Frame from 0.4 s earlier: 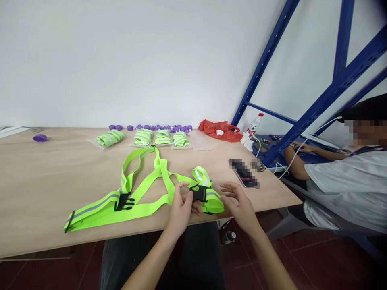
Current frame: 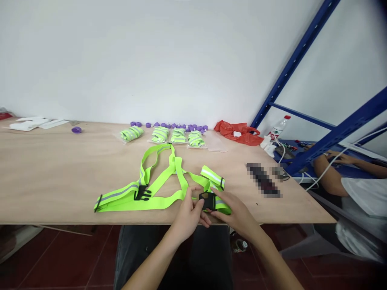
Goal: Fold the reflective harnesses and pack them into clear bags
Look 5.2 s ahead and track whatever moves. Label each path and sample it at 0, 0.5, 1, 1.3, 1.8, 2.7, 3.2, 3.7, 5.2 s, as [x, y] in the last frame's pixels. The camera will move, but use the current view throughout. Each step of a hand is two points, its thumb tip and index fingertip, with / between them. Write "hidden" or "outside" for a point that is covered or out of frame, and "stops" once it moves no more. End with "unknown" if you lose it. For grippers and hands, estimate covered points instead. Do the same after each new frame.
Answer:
neon green reflective harness: [169, 185] [173, 184] [174, 183] [175, 183] [179, 185] [177, 190] [179, 186] [179, 190] [183, 188]
left hand: [208, 197]/[202, 191] [177, 210]/[184, 206] [142, 195]/[145, 185] [153, 193]/[154, 182] [173, 199]/[172, 186] [145, 212]/[145, 189] [130, 193]/[130, 186] [130, 207]/[136, 191] [189, 224]/[199, 201]
right hand: [212, 210]/[209, 189] [212, 213]/[211, 203] [215, 198]/[212, 189] [206, 196]/[203, 185] [202, 197]/[200, 183] [216, 215]/[213, 196] [234, 187]/[223, 176] [227, 202]/[223, 192] [215, 139]/[207, 140]

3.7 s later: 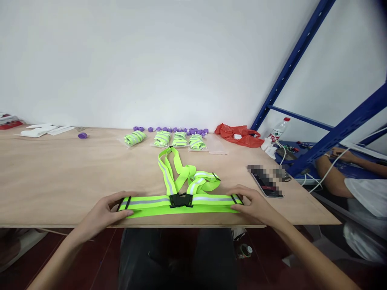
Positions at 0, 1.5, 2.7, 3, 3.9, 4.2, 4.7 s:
left hand: [135, 209]/[140, 194] [192, 226]/[201, 203] [198, 227]/[201, 202] [190, 224]/[201, 201] [197, 228]/[200, 200] [193, 218]/[196, 192] unknown
right hand: [229, 203]/[224, 194] [215, 142]/[208, 143] [202, 149]/[205, 150] [215, 141]/[215, 141] [199, 139]/[197, 131] [195, 144]/[197, 136] [198, 162]/[192, 153]

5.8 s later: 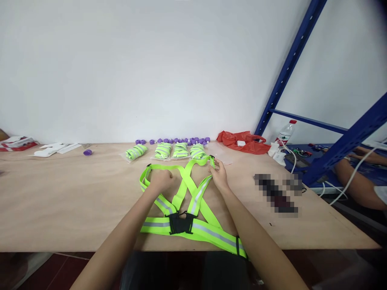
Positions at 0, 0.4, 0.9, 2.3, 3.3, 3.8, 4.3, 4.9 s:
left hand: [173, 180]/[170, 185] [149, 167]/[145, 174] [166, 164]/[162, 165] [169, 143]/[167, 146] [199, 249]/[204, 218] [199, 251]/[203, 220] [195, 250]/[201, 222] [128, 258]/[132, 227]
right hand: [209, 165]/[213, 159] [210, 164]/[208, 163] [208, 164]/[208, 161] [160, 279]/[151, 243] [211, 165]/[211, 164] [204, 150]/[207, 146] [197, 149]/[201, 144] [214, 177]/[212, 168]

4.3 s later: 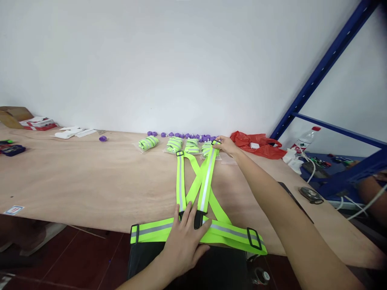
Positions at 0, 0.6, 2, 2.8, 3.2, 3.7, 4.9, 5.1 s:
neon green reflective harness: [196, 203] [194, 207] [197, 204] [199, 210] [200, 208] [200, 207] [211, 199] [211, 198]
left hand: [204, 244]/[212, 219] [142, 242]/[147, 214] [144, 227]/[149, 212] [142, 235]/[151, 213] [145, 236]/[151, 217] [159, 220]/[150, 206] [233, 235]/[225, 221] [235, 233]/[231, 221]
right hand: [211, 148]/[215, 142] [228, 177]/[227, 168] [255, 231]/[248, 215] [258, 237]/[249, 211] [180, 259]/[175, 230] [185, 260]/[176, 229] [184, 254]/[185, 232] [185, 253]/[186, 232]

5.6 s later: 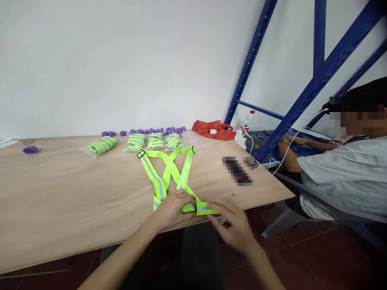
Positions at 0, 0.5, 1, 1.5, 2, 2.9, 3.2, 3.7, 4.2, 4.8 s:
neon green reflective harness: [174, 185] [175, 188] [170, 185] [168, 186] [170, 187] [172, 199] [173, 194] [173, 192] [174, 200] [172, 197]
left hand: [194, 215]/[196, 210] [190, 223]/[196, 207] [193, 236]/[194, 215] [154, 213]/[157, 217] [158, 226]/[167, 215] [163, 234]/[169, 218] [165, 203]/[166, 211] [167, 215]/[167, 204] [166, 225]/[168, 222] [169, 221]/[167, 203]
right hand: [211, 215]/[203, 205] [222, 212]/[216, 197] [166, 218]/[163, 204] [160, 216]/[161, 203] [181, 213]/[173, 209] [188, 227]/[180, 221] [183, 201]/[184, 206] [185, 214]/[180, 207] [185, 219]/[184, 220] [183, 198]/[186, 204]

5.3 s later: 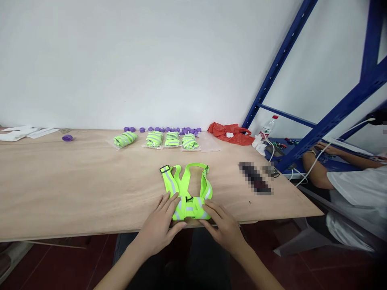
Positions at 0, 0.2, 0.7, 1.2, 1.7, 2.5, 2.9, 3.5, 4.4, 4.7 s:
neon green reflective harness: [189, 197] [190, 195] [193, 187] [193, 184] [191, 186] [193, 208] [191, 195] [194, 193] [222, 189] [240, 199]
left hand: [184, 223]/[183, 198] [184, 210]/[185, 199] [190, 191]/[184, 197] [186, 179]/[182, 178] [190, 203]/[192, 175] [194, 216]/[193, 211] [185, 182]/[178, 183] [191, 180]/[185, 188] [211, 155]/[215, 154] [209, 151]/[212, 147]
right hand: [204, 219]/[200, 206] [201, 216]/[197, 206] [198, 203]/[192, 196] [200, 177]/[200, 175] [193, 203]/[191, 176] [200, 215]/[196, 214] [193, 184]/[199, 192] [193, 182]/[200, 186] [226, 186]/[226, 179] [247, 195]/[247, 190]

